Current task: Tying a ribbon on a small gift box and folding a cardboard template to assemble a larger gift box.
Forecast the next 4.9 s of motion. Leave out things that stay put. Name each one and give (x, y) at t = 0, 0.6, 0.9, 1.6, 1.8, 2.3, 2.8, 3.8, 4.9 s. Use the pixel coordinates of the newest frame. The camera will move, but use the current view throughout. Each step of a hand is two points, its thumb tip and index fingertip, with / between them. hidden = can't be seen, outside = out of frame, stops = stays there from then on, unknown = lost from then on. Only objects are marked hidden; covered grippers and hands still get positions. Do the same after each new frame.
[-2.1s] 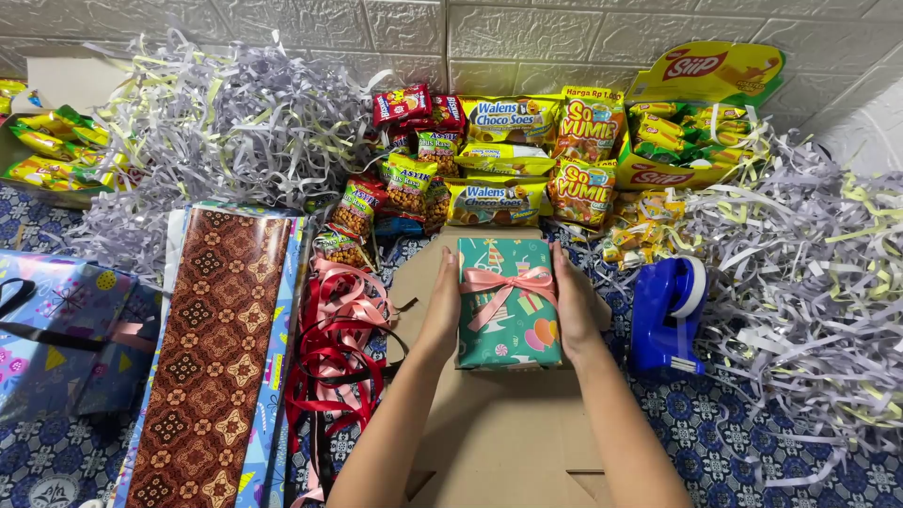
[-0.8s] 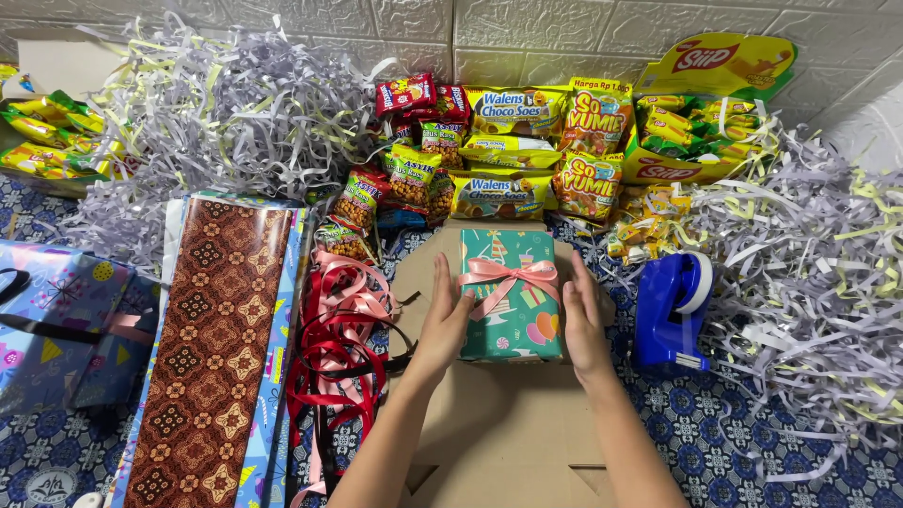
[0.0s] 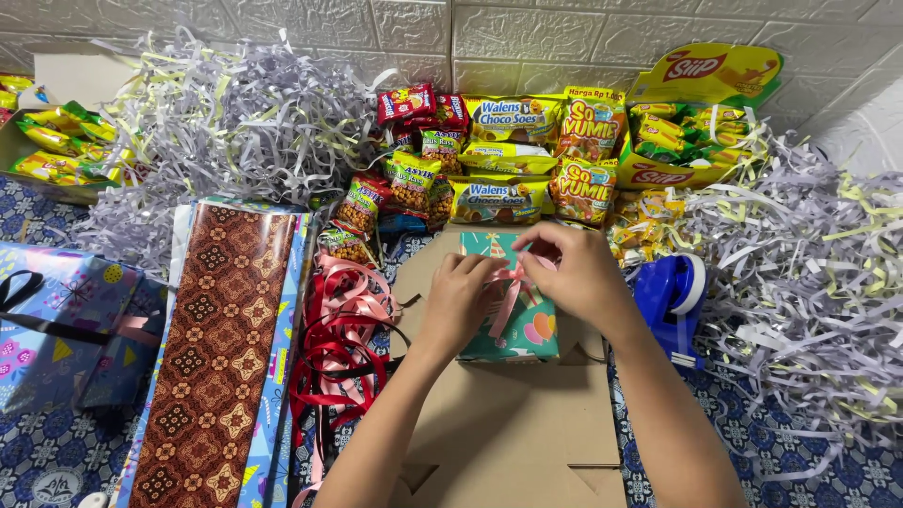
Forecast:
pink satin ribbon: (514, 277) (490, 272) (515, 264) (525, 274) (525, 270) (528, 252) (530, 249) (532, 217) (523, 251)
left hand: (497, 284)/(505, 260) (499, 279)/(505, 268) (498, 272)/(501, 265) (510, 282)/(509, 273) (501, 273)/(496, 272) (516, 254)/(491, 260) (513, 255)/(496, 260) (545, 264)/(540, 225) (542, 199)/(535, 219)
right hand: (527, 263)/(517, 251) (513, 279)/(473, 220) (539, 287)/(534, 267) (545, 285)/(552, 277) (553, 269)/(564, 240) (570, 253)/(596, 220) (595, 201)/(589, 232) (521, 204)/(525, 219) (564, 282)/(554, 287)

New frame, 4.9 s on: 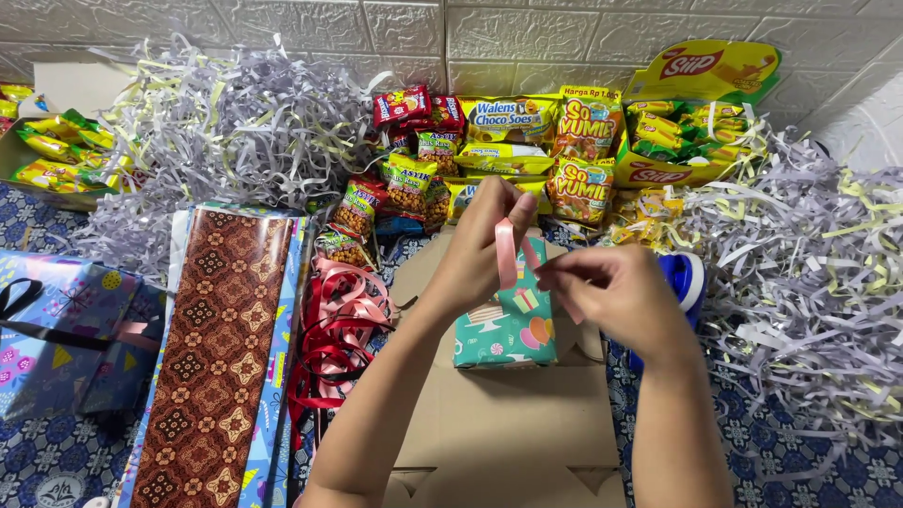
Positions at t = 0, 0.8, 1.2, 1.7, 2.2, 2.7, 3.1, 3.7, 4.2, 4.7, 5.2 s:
pink satin ribbon: (514, 251) (529, 308) (505, 255) (508, 277) (510, 279) (506, 278) stops
left hand: (530, 199)/(524, 219) (554, 254)/(541, 270) (441, 228)/(475, 240) (395, 232)/(413, 244) (405, 239)/(419, 255) (463, 265)/(471, 262) (467, 285)/(468, 268) (481, 286)/(496, 279) (474, 288)/(483, 285) (420, 314)/(428, 301) (468, 290)/(478, 278)
right hand: (555, 281)/(545, 287) (518, 235)/(525, 236) (548, 240)/(575, 260) (619, 232)/(606, 263) (609, 240)/(607, 264) (535, 280)/(543, 270) (524, 278)/(522, 277) (530, 283)/(534, 281) (543, 272)/(536, 283) stops

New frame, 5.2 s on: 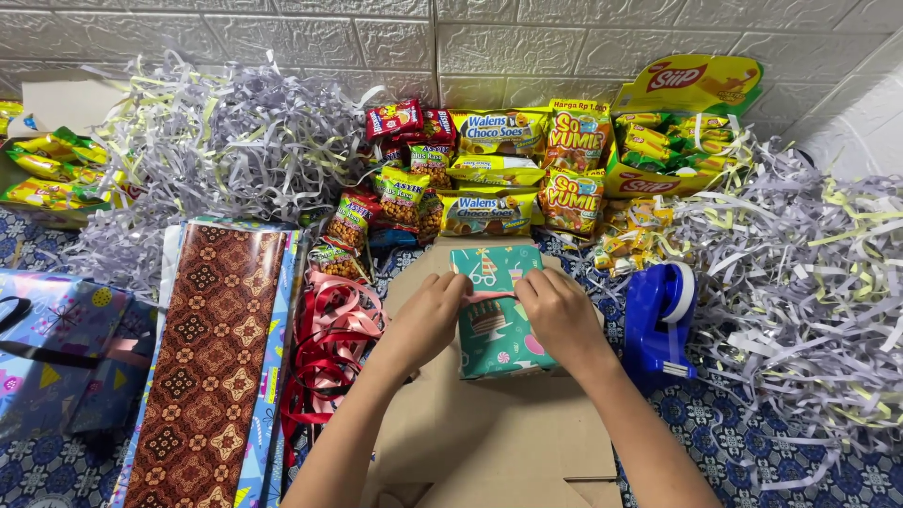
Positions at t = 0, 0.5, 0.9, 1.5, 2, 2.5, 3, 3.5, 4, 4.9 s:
pink satin ribbon: (491, 295) (499, 295) (500, 294) (503, 295) (519, 298) (522, 294) (523, 298) (507, 291) (487, 294) (490, 295)
left hand: (460, 304)/(469, 292) (479, 300)/(475, 297) (480, 289)/(483, 295) (469, 282)/(476, 288) (470, 295)/(500, 296) (471, 299)/(500, 291) (467, 302)/(500, 293) (464, 299)/(486, 295) (466, 293)/(452, 301) (491, 304)/(497, 306)
right hand: (533, 282)/(523, 295) (536, 283)/(527, 297) (526, 282)/(522, 297) (534, 285)/(528, 300) (535, 287)/(527, 295) (559, 305)/(564, 307) (546, 327)/(549, 332) (500, 284)/(504, 284) (497, 294)/(493, 292) (494, 297)/(493, 293)

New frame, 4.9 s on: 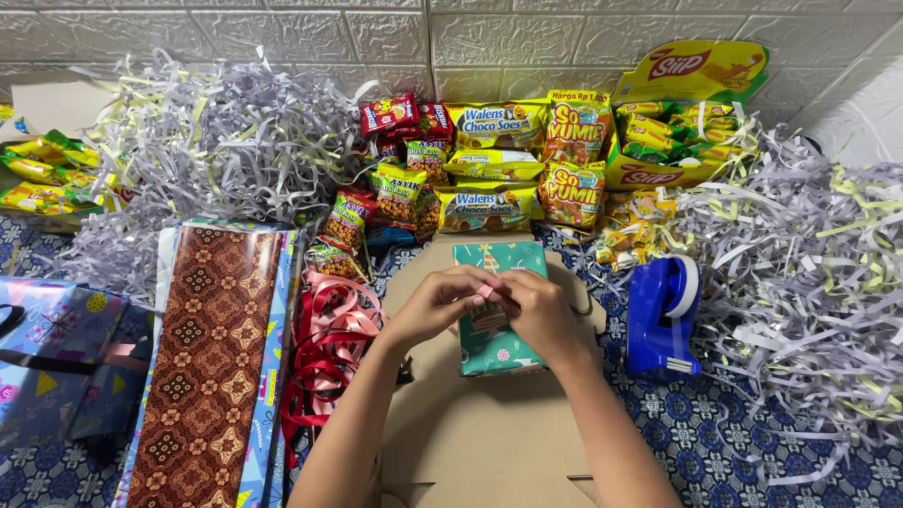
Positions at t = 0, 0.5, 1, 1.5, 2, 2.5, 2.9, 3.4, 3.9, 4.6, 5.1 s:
pink satin ribbon: (487, 291) (478, 295) (485, 283) (499, 276) (499, 281) (501, 280) (504, 281) (507, 285) (504, 284) (499, 283) (508, 287)
left hand: (488, 299)/(494, 301) (419, 319)/(426, 323) (487, 288)/(488, 280) (496, 285)/(494, 278) (489, 278)/(487, 272) (493, 282)/(489, 276) (496, 279)/(492, 274) (500, 286)/(506, 280) (497, 288)/(502, 281) (497, 277)/(497, 270) (495, 294)/(505, 290)
right hand: (492, 292)/(491, 289) (498, 289)/(491, 285) (494, 289)/(492, 287) (509, 276)/(505, 276) (508, 279)/(510, 288) (502, 278)/(513, 280) (509, 279)/(541, 261) (510, 288)/(521, 236) (507, 281)/(521, 268) (513, 291)/(506, 292) (518, 288)/(498, 272)

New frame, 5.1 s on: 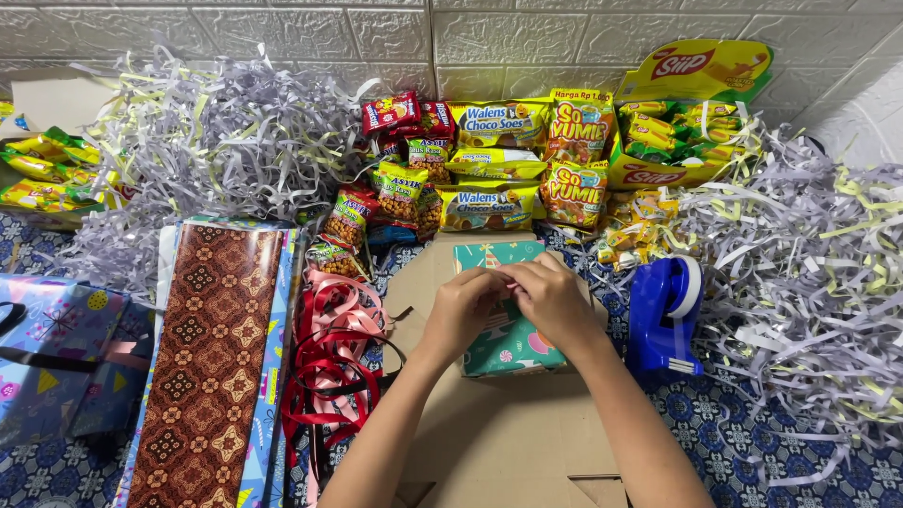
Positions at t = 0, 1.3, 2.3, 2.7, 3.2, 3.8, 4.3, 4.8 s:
left hand: (496, 293)/(506, 289) (471, 321)/(480, 321) (498, 300)/(508, 291) (497, 294)/(509, 290) (512, 287)/(503, 292) (505, 300)/(507, 295) (506, 287)/(500, 290) (506, 286)/(500, 290)
right hand: (519, 287)/(500, 271) (527, 259)/(518, 235) (523, 307)/(517, 295) (524, 308)/(515, 298) (531, 328)/(527, 322) (530, 325)/(528, 321) (537, 330)/(533, 323) (537, 345)/(535, 340)

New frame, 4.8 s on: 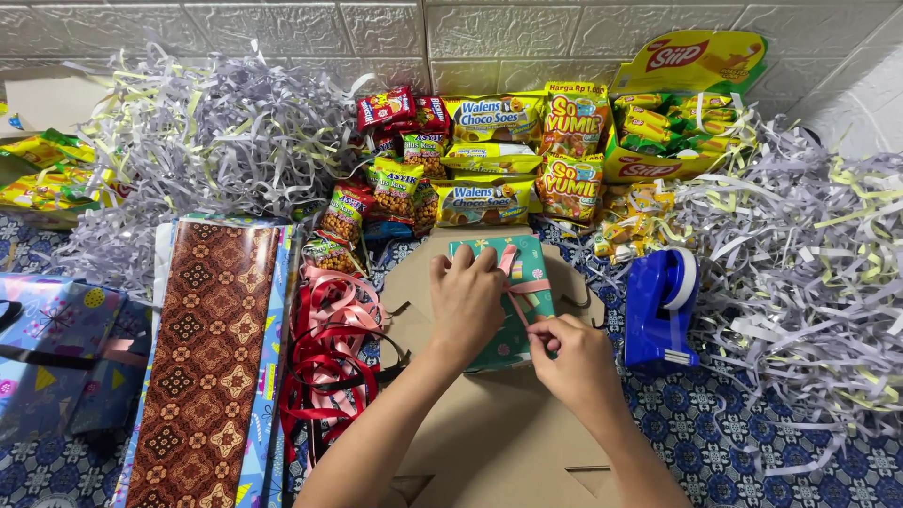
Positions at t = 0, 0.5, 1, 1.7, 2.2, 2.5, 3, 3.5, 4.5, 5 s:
left hand: (501, 280)/(495, 284) (495, 294)/(492, 271) (477, 312)/(476, 299) (480, 313)/(479, 302) (473, 310)/(483, 296) (481, 325)/(482, 301) (475, 315)/(476, 305) (485, 321)/(485, 301) (472, 285)/(486, 282) (494, 286)/(496, 273)
right hand: (534, 338)/(531, 333) (531, 310)/(536, 286) (499, 268)/(515, 255) (503, 265)/(511, 262) (520, 310)/(524, 297) (500, 323)/(494, 309) (517, 312)/(509, 307) (512, 306)/(505, 292) (515, 322)/(511, 312) (504, 325)/(506, 313)

